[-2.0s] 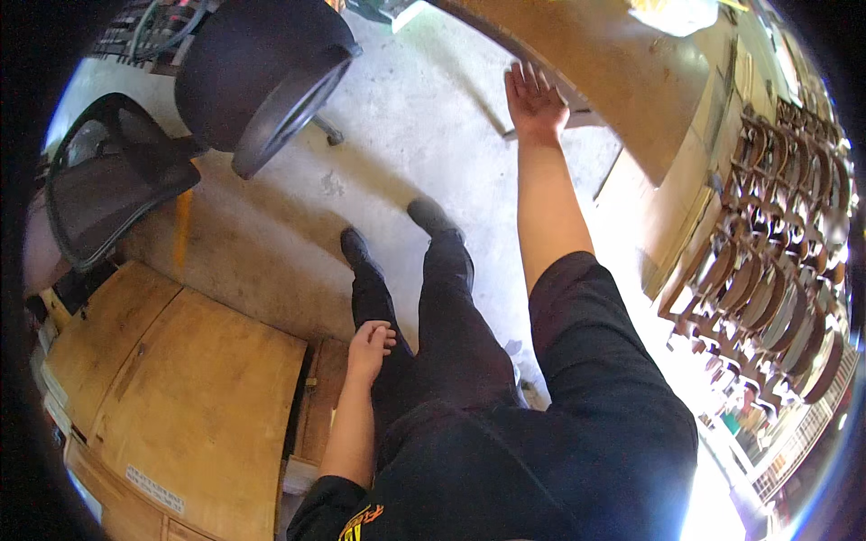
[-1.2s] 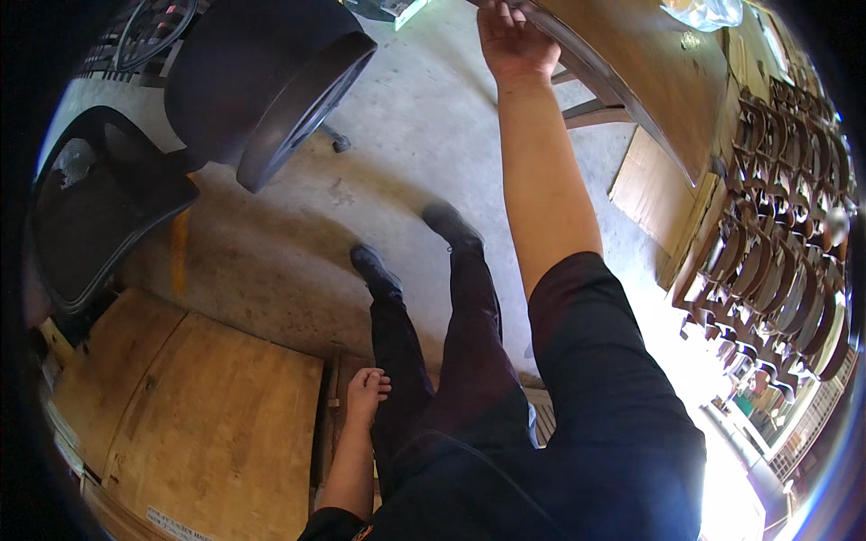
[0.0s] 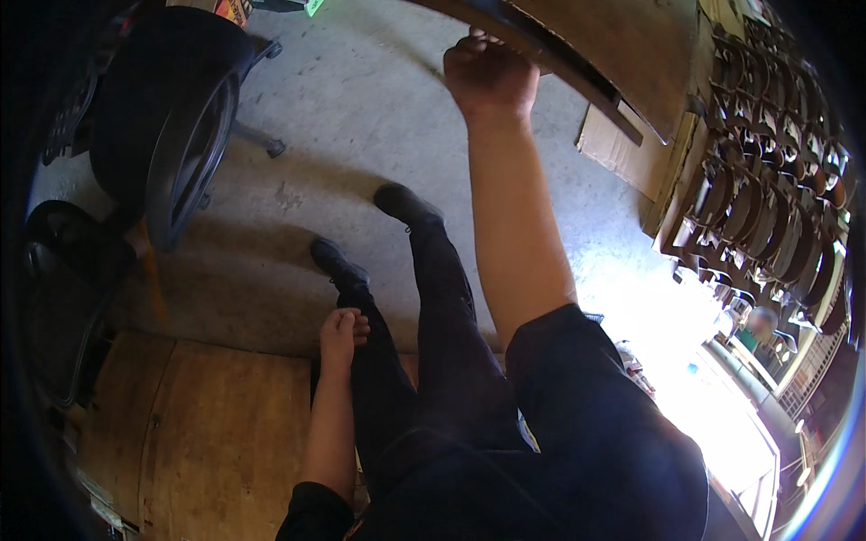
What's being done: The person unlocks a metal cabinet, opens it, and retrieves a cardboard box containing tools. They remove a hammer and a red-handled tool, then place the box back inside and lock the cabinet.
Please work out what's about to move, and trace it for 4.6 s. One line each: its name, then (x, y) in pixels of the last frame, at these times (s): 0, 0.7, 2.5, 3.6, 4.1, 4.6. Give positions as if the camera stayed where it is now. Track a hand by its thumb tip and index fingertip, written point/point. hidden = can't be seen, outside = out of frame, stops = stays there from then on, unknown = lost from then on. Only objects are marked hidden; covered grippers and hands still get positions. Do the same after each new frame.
dark wooden drawer: (544, 49) (463, 81) (434, 80) hidden hidden hidden
bunch of keys: hidden (538, 82) (357, 298) (343, 490) (315, 477) (301, 488)
left hand: (349, 311)/(357, 312) (432, 110)/(414, 107) (356, 320)/(377, 293) (345, 482)/(352, 478) (324, 471)/(333, 467) (307, 476)/(310, 472)
right hand: (526, 29)/(503, 21) (510, 186)/(499, 183) (405, 301)/(402, 294) (344, 486)/(350, 481) (326, 471)/(323, 468) (292, 484)/(290, 479)

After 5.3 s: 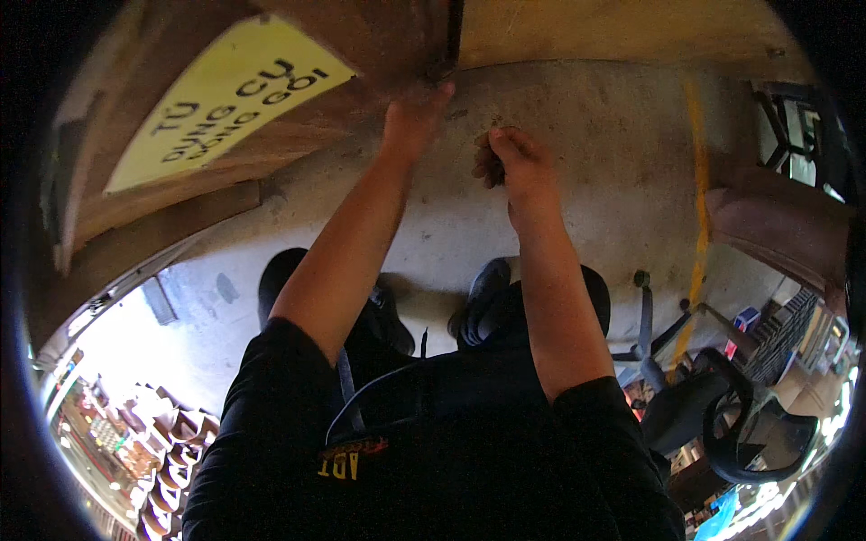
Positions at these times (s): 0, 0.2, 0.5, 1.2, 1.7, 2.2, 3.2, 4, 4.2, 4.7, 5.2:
bunch of keys: (490, 162) (493, 133) (500, 135) (466, 141) (472, 124) (469, 117) (475, 133) (476, 133) (485, 129) (478, 127) (470, 123)
brass padlock: (436, 72) (436, 72) (455, 94) (452, 93) (450, 93) (457, 89) (455, 88) (450, 89) stops
left hand: (448, 81)/(437, 91) (458, 78)/(440, 86) (451, 87)/(457, 94) (448, 78)/(460, 90) (447, 80)/(456, 92) (455, 77)/(460, 91) (453, 87)/(461, 92) (446, 76)/(449, 88) (449, 76)/(446, 82) stops
right hand: (493, 127)/(483, 139) (490, 97)/(481, 107) (495, 113)/(493, 118) (459, 114)/(456, 124) (462, 121)/(470, 113) (463, 117)/(473, 115) (461, 124)/(464, 116) (465, 117)/(473, 114) (467, 115)/(476, 113) (461, 110)/(472, 111) (455, 112)/(466, 110)

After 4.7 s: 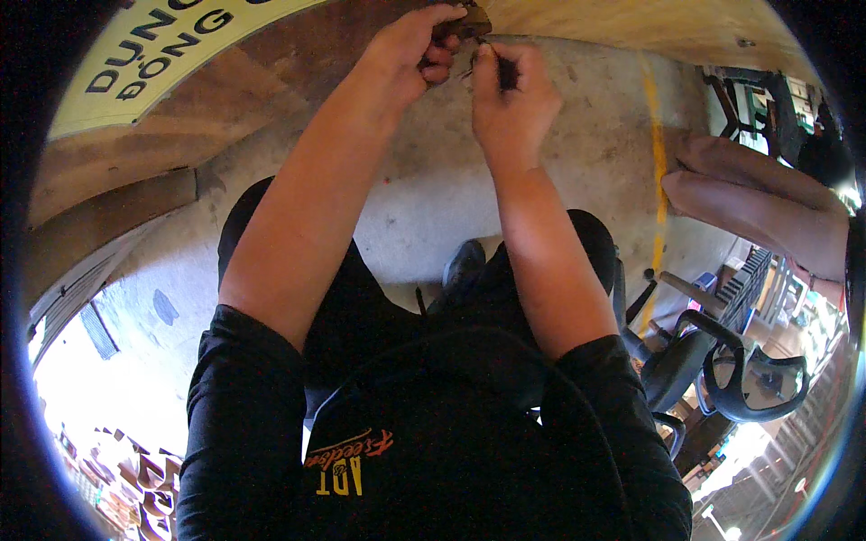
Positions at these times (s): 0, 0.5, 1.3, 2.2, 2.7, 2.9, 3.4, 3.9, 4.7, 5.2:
bunch of keys: (499, 70) (492, 65) (520, 55) (542, 47) (526, 46) (509, 56) (495, 55) (511, 43) (443, 93) (488, 99)
brass padlock: (470, 22) (468, 20) (470, 28) (455, 8) stops
left hand: (455, 14)/(452, 26) (455, 13)/(455, 22) (447, 27)/(462, 43) (498, 95)/(485, 107) (464, 57)/(458, 72) (461, 23)/(453, 29) (459, 25)/(452, 34) (453, 30)/(455, 32) (422, 59)/(414, 70) (461, 27)/(441, 38)
right hand: (481, 49)/(494, 52) (472, 51)/(489, 49) (559, 45)/(535, 34) (602, 46)/(554, 8) (585, 44)/(559, 22) (564, 47)/(510, 24) (543, 48)/(514, 36) (569, 47)/(535, 25) (433, 107)/(447, 88) (496, 71)/(491, 78)

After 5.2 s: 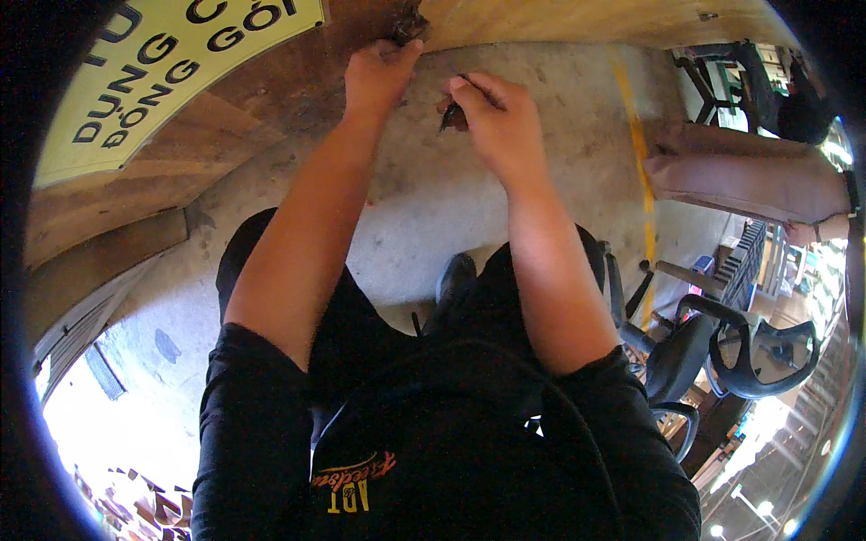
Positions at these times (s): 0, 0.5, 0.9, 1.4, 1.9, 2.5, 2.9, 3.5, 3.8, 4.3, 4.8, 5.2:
bunch of keys: (453, 112) (464, 104) (460, 97) (446, 106) (446, 91) (403, 189) (303, 321) (66, 408) (66, 403) (68, 407) (61, 395) (67, 399)
brass padlock: (411, 28) (428, 43) (443, 42) (422, 41) (429, 38) hidden hidden hidden hidden hidden (410, 30) (410, 30)
left hand: (421, 45)/(405, 58) (413, 35)/(415, 56) (437, 30)/(440, 48) (424, 20)/(432, 44) (436, 17)/(440, 43) (70, 319)/(64, 315) (46, 331)/(44, 320) unknown
right hand: (457, 84)/(454, 91) (463, 75)/(462, 78) (461, 75)/(463, 82) (444, 79)/(444, 82) (449, 61)/(451, 71) (391, 152)/(394, 171) (297, 285)/(300, 303) unknown

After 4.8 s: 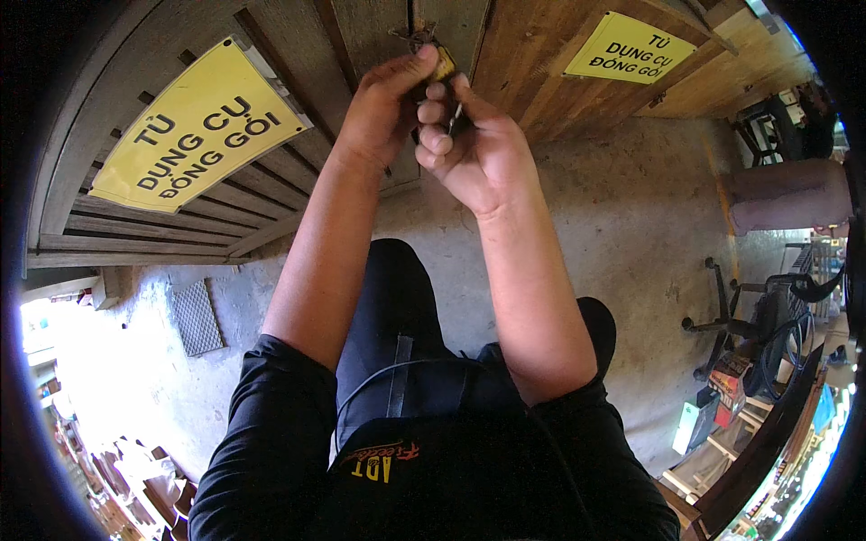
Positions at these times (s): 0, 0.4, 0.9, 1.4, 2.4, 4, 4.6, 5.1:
bunch of keys: (457, 116) (451, 132) (444, 135) (403, 124) (487, 99) (423, 97) stops
brass padlock: (440, 64) (441, 75) (441, 73) (424, 83) (468, 57) (435, 71) stops
gray slatted cabinet door: (223, 142) (223, 142) (223, 142) (223, 142) (213, 123) (222, 403) (196, 417) (179, 403)
left hand: (427, 44)/(435, 79) (429, 68)/(441, 83) (431, 72)/(446, 77) (300, 85)/(302, 60) (374, 43)/(365, 61) (350, 528)/(346, 513) outside (271, 511)/(279, 503)
right hand: (466, 81)/(439, 89) (462, 98)/(440, 106) (464, 87)/(440, 106) (433, 65)/(417, 79) (479, 45)/(468, 57) (445, 115)/(480, 91) (330, 151)/(329, 129) (338, 164)/(331, 148)

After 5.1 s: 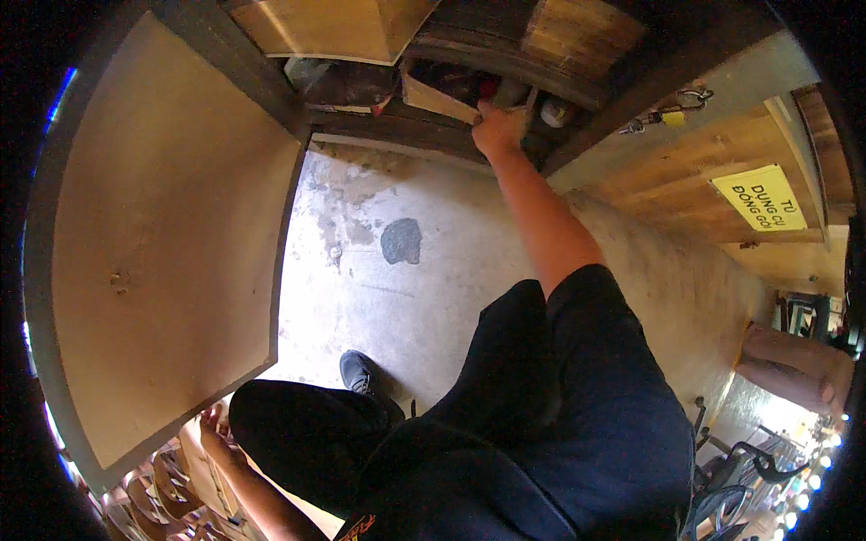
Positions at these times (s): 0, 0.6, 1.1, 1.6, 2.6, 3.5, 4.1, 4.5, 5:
gray slatted cabinet door: (162, 243) (161, 248) (201, 236) stops
cardboard box of tools: (467, 95) (471, 104) (465, 115) (464, 121) (458, 145) (416, 148) (407, 160) (396, 224) (408, 275)
left hand: (194, 409)/(205, 403) (189, 380)/(186, 395) (341, 171)/(328, 175) (412, 133)/(415, 134) (388, 154)/(384, 145) (340, 137)/(341, 133) (342, 143)/(350, 143) (348, 191)/(355, 191) (360, 258)/(352, 262)
right hand: (476, 118)/(478, 100) (467, 143)/(479, 134) (458, 155)/(468, 149) (513, 137)/(525, 142) (515, 178)/(519, 173) (427, 201)/(448, 193) (517, 172)/(525, 167) (501, 270)/(501, 263) (481, 304)/(489, 294)

